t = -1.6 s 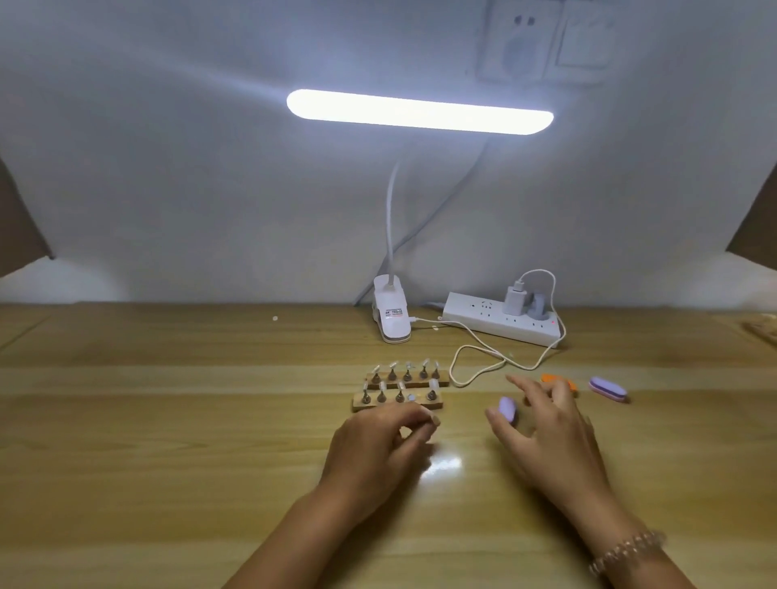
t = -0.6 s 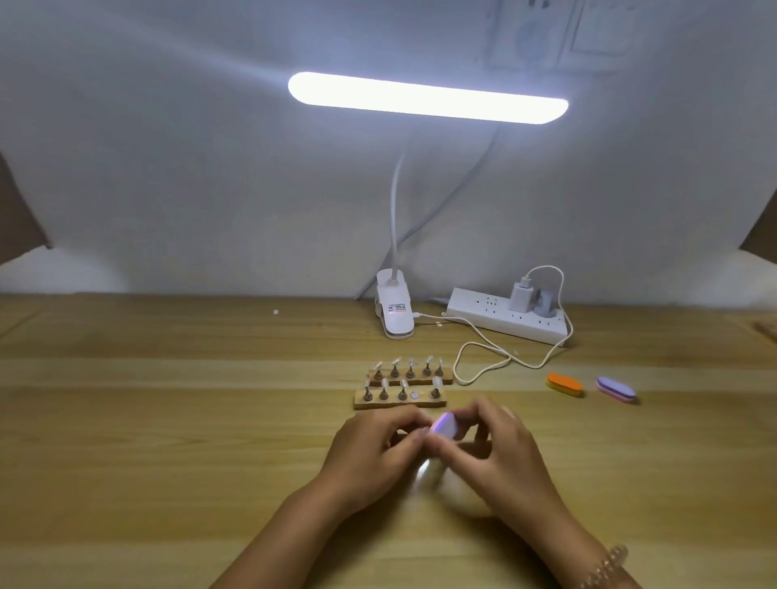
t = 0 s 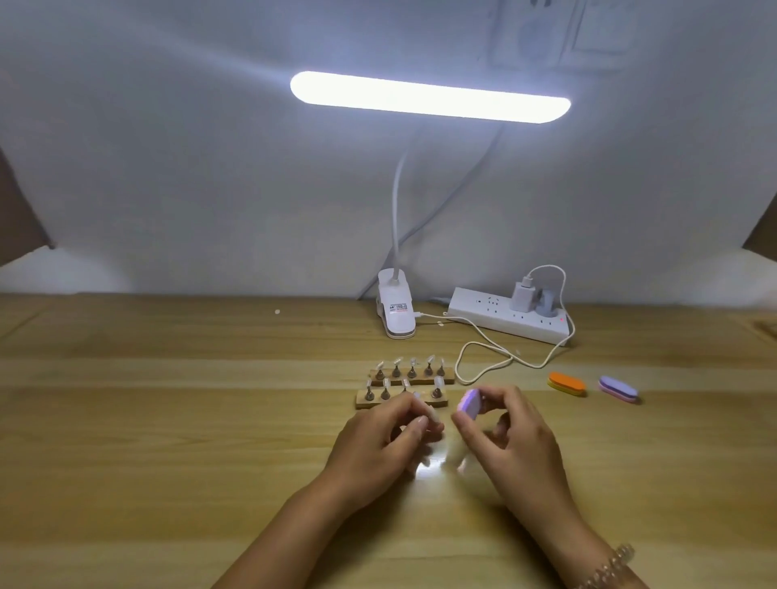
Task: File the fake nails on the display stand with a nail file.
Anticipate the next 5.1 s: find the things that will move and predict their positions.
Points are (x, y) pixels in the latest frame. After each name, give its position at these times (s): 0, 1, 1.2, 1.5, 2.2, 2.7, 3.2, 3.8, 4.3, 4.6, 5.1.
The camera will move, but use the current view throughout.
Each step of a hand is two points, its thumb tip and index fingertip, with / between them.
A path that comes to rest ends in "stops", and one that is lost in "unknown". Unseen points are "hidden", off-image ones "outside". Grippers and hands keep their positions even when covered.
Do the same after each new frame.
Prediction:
purple and pink nail buffer: (469, 404) (479, 401) (453, 416) (443, 427) (453, 414) (464, 403) (441, 426) (452, 421) (473, 405) (439, 429) (467, 406)
right hand: (452, 420)/(469, 407) (457, 419)/(483, 394) (434, 434)/(456, 420) (425, 449)/(451, 430) (433, 441)/(460, 424) (452, 421)/(473, 403) (424, 451)/(448, 422) (426, 450)/(459, 430) (448, 426)/(478, 411) (424, 450)/(442, 423) (449, 427)/(470, 403)

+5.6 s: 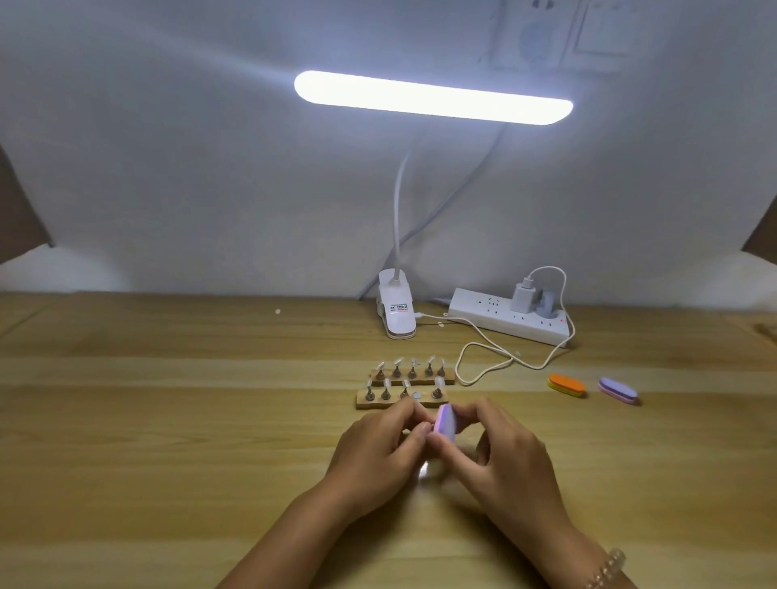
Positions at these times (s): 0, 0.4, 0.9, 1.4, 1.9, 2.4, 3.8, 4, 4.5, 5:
purple and pink nail buffer: (446, 421) (455, 423) (445, 425) (445, 425) (439, 439) (482, 400) (443, 439) (463, 414) (453, 417) (456, 416)
right hand: (426, 443)/(447, 425) (472, 417)/(462, 410) (455, 416)/(438, 404) (436, 439)/(447, 411) (427, 458)/(446, 426) (470, 411)/(485, 398) (430, 454)/(444, 427) (446, 431)/(467, 411) (435, 438)/(458, 419) (433, 438)/(462, 414)

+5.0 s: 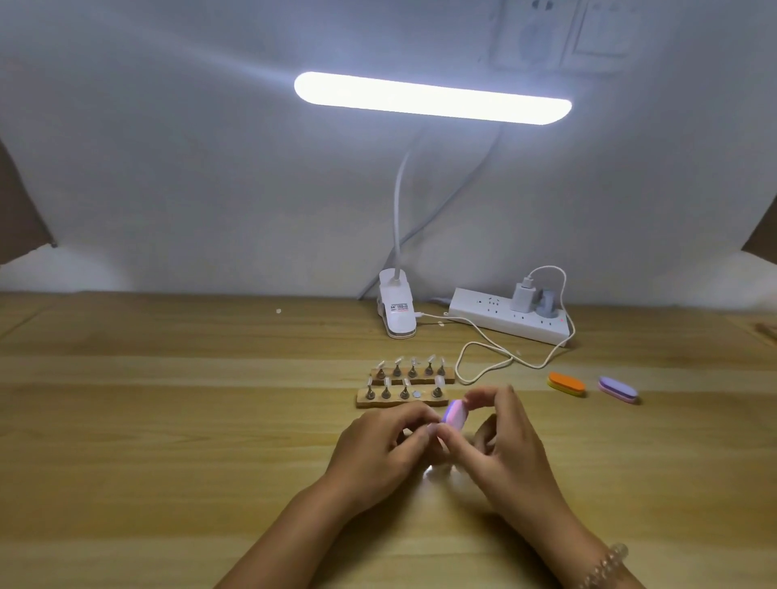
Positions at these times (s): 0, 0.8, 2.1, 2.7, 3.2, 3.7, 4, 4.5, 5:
purple and pink nail buffer: (455, 414) (440, 426) (441, 423) (477, 402) (434, 424) (442, 420) stops
left hand: (433, 425)/(443, 428) (427, 424)/(442, 427) (425, 418)/(436, 429) (420, 415)/(435, 423) (424, 417)/(435, 421) (432, 422)/(443, 423) (433, 425)/(443, 425) (440, 434)/(444, 434) (433, 420)/(448, 421)
right hand: (433, 437)/(461, 412) (429, 445)/(445, 420) (433, 440)/(453, 420) (463, 417)/(483, 401) (427, 438)/(443, 429) (435, 435)/(453, 412) (439, 426)/(449, 410) (433, 434)/(446, 413) (437, 433)/(449, 410)

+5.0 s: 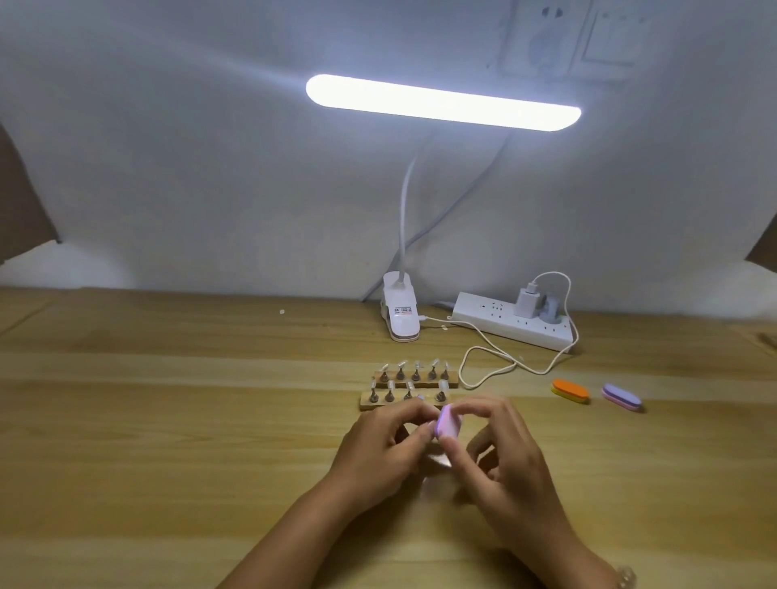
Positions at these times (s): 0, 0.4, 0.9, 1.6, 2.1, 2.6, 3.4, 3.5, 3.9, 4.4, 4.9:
purple and pink nail buffer: (447, 421) (458, 414) (480, 405) (442, 432) (441, 433) (444, 430) (448, 425) (457, 416) (445, 432) stops
right hand: (442, 438)/(454, 415) (443, 432)/(464, 410) (468, 416)/(488, 406) (433, 449)/(446, 420) (433, 449)/(451, 424) (435, 441)/(453, 419) (441, 438)/(455, 421) (444, 431)/(461, 417) (434, 445)/(454, 428) stops

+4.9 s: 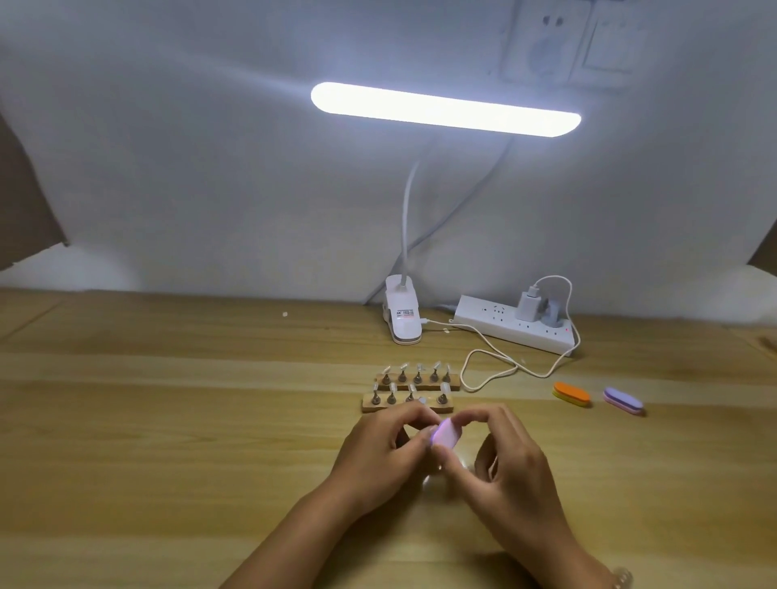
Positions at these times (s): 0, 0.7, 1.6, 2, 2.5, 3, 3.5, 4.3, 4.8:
purple and pink nail buffer: (446, 434) (447, 433) (458, 427) (462, 421) (458, 424) (460, 422) (451, 431) (460, 426) (491, 436)
right hand: (435, 446)/(453, 428) (437, 445)/(455, 430) (443, 441)/(467, 427) (447, 434)/(469, 423) (443, 439)/(465, 425) (443, 435)/(465, 425) (438, 443)/(459, 428) (447, 443)/(468, 428) (458, 439)/(468, 419)

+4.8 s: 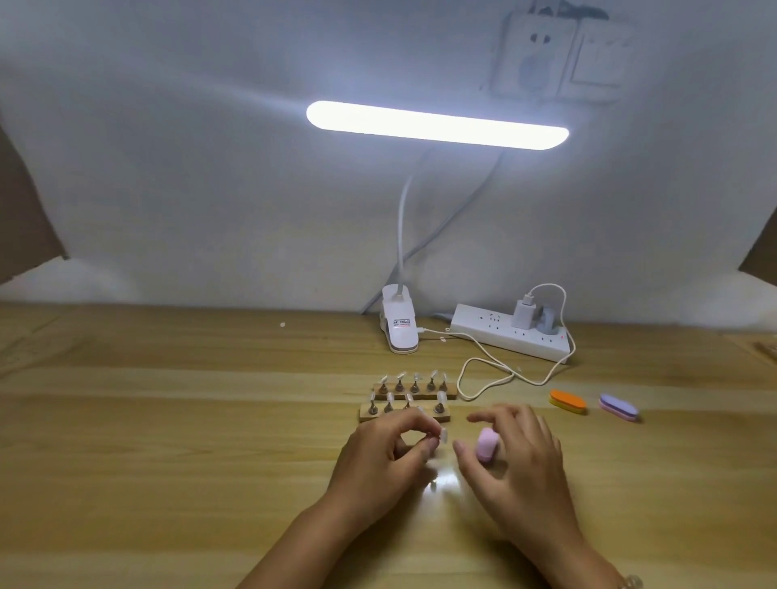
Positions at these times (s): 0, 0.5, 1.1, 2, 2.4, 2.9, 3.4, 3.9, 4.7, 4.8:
purple and pink nail buffer: (487, 444) (491, 444) (491, 444) (491, 444) (493, 448) (496, 454) (499, 458) (455, 437) (445, 456) (460, 439)
wooden nail display stand: (404, 410) (405, 415) (431, 446) (429, 438) (415, 419) stops
fake nail on metal holder: (442, 436) (460, 431) (457, 433) (451, 425) (430, 407) stops
fake nail on metal holder: (408, 402) (408, 402) (439, 437) (440, 448) (462, 450) (446, 447) (428, 427) (443, 446) stops
left hand: (436, 443)/(442, 438) (392, 404)/(368, 383) (422, 447)/(420, 429) (417, 444)/(415, 427) (413, 434)/(401, 408) (453, 465)/(454, 447) (421, 434)/(434, 440) (444, 454)/(448, 450) stops
right hand: (455, 448)/(464, 428) (459, 441)/(465, 429) (458, 452)/(462, 430) (445, 460)/(442, 446) (444, 459)/(465, 458) (446, 451)/(465, 459) (476, 467)/(503, 456) (449, 447)/(451, 428) (434, 475)/(453, 452) (444, 459)/(466, 442)

